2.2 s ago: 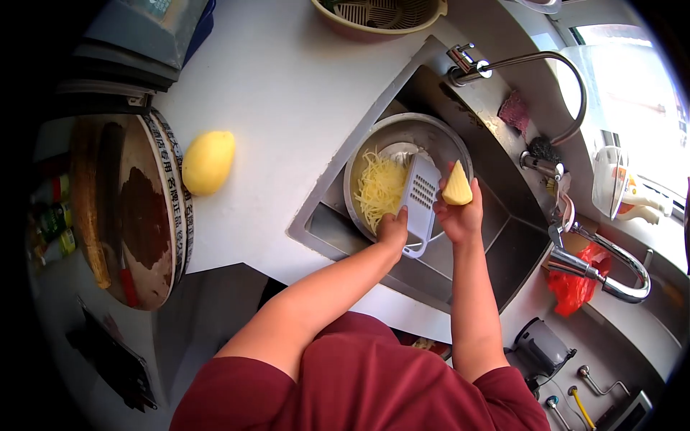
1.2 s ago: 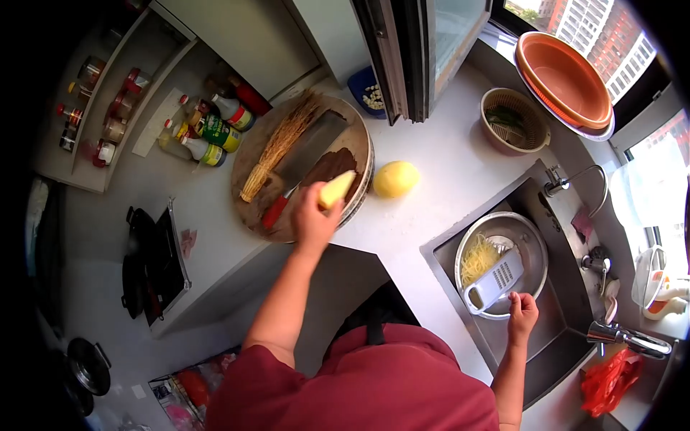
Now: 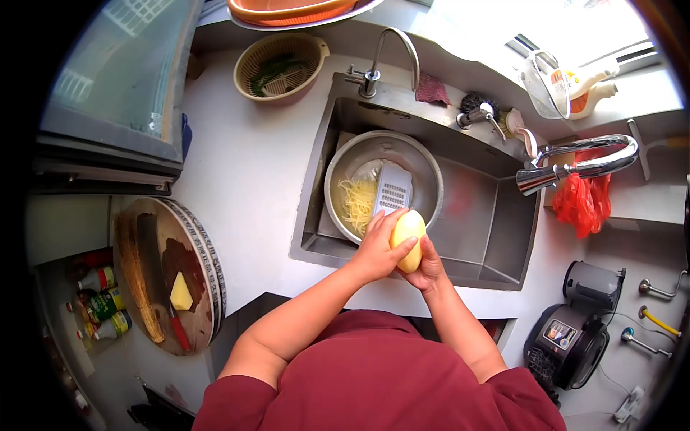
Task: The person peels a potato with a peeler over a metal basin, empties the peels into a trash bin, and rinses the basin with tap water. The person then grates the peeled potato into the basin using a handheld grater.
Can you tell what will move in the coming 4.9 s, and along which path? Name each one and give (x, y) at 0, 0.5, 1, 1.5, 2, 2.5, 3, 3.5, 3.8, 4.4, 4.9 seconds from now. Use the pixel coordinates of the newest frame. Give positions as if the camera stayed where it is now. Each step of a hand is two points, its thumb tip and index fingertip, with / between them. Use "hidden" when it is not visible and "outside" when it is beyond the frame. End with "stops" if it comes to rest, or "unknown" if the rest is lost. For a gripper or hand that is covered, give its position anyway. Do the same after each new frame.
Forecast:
large peeled potato: (408, 238) (440, 222) (403, 202) (387, 153) (388, 155) (394, 173) (397, 203) (420, 165) (430, 185) (401, 213) (396, 184)
left hand: (407, 237)/(396, 209) (386, 227)/(380, 224) (389, 209)/(402, 213) (382, 207)/(395, 216) stops
right hand: (424, 237)/(399, 223) (449, 221)/(440, 213) (398, 209)/(403, 184) (382, 163)/(386, 142) (385, 164)/(391, 144) (390, 180)/(398, 162) (391, 208)/(397, 185) (431, 156)/(413, 156) (446, 180)/(422, 177) (396, 215)/(400, 195) (390, 188)/(393, 170)

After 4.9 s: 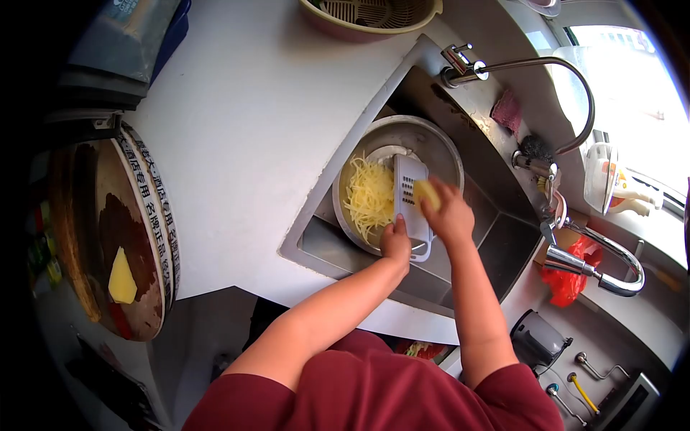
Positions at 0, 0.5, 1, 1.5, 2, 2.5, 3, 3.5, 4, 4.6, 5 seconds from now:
large peeled potato: (427, 195) (426, 161) (420, 160) (408, 178) (454, 197) (440, 224) (417, 152) (415, 159) (417, 174) (416, 204) (432, 191)
right hand: (422, 200)/(433, 179) (423, 168)/(434, 152) (418, 165)/(427, 152) (410, 183)/(417, 170) (483, 195)/(450, 185) (440, 227)/(451, 208) (414, 161)/(425, 147) (413, 166)/(424, 154) (415, 179)/(426, 167) (414, 204)/(424, 192) (428, 195)/(437, 179)

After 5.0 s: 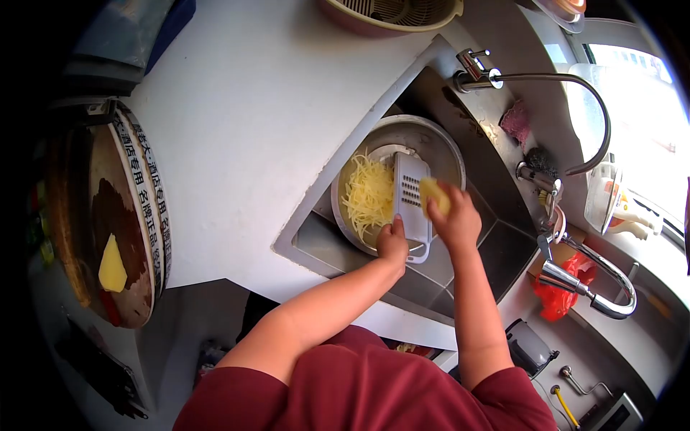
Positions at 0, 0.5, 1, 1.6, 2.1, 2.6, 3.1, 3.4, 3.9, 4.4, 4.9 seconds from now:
large peeled potato: (433, 196) (436, 162) (422, 164) (420, 169) (413, 198) (468, 206) (444, 236) (447, 236) (471, 255) (447, 229) (408, 208)
white handheld grater: (411, 204) (413, 207) (413, 208) (412, 209) (407, 207) (407, 198) (419, 214) (409, 231) (423, 210) (411, 194) (403, 189)
left hand: (397, 214)/(406, 230) (397, 216)/(404, 233) (398, 220)/(405, 237) (399, 219)/(406, 235) (398, 221)/(406, 236) (392, 194)/(388, 184) (412, 200)/(408, 206) (403, 216)/(403, 218) (404, 207)/(405, 215) (398, 212)/(407, 221) (389, 207)/(398, 219)
right hand: (429, 200)/(440, 184) (431, 167)/(444, 157) (419, 165)/(432, 162) (418, 167)/(431, 165) (412, 196)/(423, 191) (481, 204)/(472, 196) (461, 241)/(447, 229) (463, 243)/(449, 231) (476, 259)/(472, 245) (440, 236)/(462, 220) (403, 210)/(412, 192)

